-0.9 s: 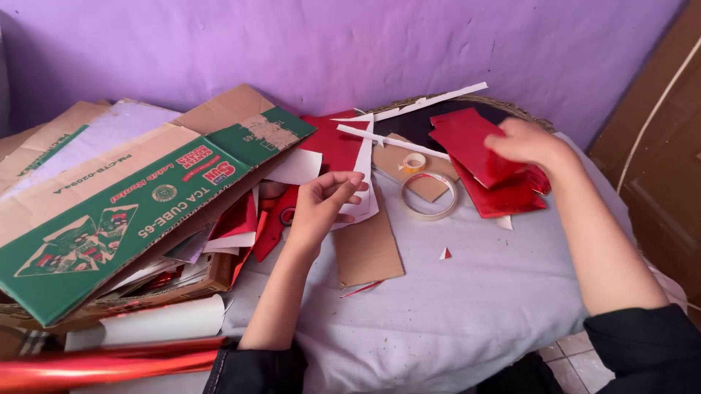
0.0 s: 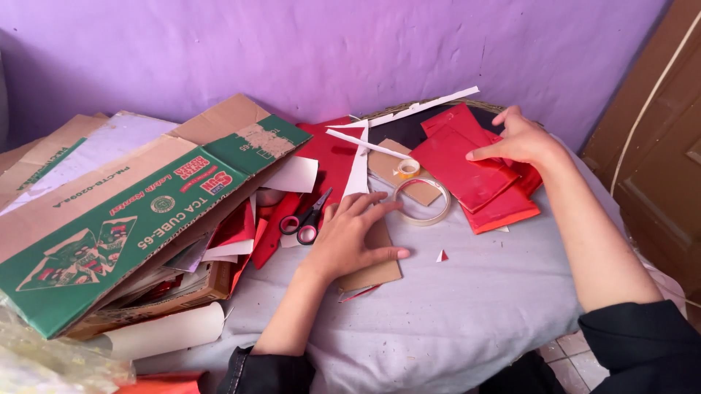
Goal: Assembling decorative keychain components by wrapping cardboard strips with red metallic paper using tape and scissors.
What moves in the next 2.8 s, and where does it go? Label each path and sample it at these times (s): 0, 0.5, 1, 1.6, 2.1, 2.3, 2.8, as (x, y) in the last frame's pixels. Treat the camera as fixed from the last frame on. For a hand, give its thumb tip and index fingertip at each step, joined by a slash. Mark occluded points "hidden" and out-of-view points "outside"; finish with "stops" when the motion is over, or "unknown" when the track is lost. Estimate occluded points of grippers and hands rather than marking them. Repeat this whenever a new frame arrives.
red foil-wrapped cardboard piece: (462, 167) (487, 161) (487, 161) (487, 161) (464, 147) (467, 152) (437, 172)
red foil-wrapped cardboard strip: (493, 201) (493, 201) (493, 201) (493, 201) (501, 193) (481, 191) (480, 187)
large thin tape ring: (422, 200) (413, 205) (328, 172) (325, 195) hidden hidden hidden
small yellow tape roll: (407, 169) (407, 169) (411, 155) (410, 210) stops
brown cardboard rectangle with white strip: (404, 171) (411, 171) (407, 150) (404, 124) (352, 196) (351, 196) (358, 198)
left hand: (410, 256)/(401, 205) (403, 238)/(397, 223) (342, 187)/(329, 182) (353, 197)/(331, 189) (327, 176)/(325, 181) (329, 179)/(327, 185) (334, 183)/(332, 189)
right hand: (470, 159)/(496, 127) (440, 164)/(441, 155) (426, 168)/(442, 143) (424, 144)/(424, 131) (457, 176)/(473, 140) (452, 166)/(481, 143) (456, 164)/(465, 146)

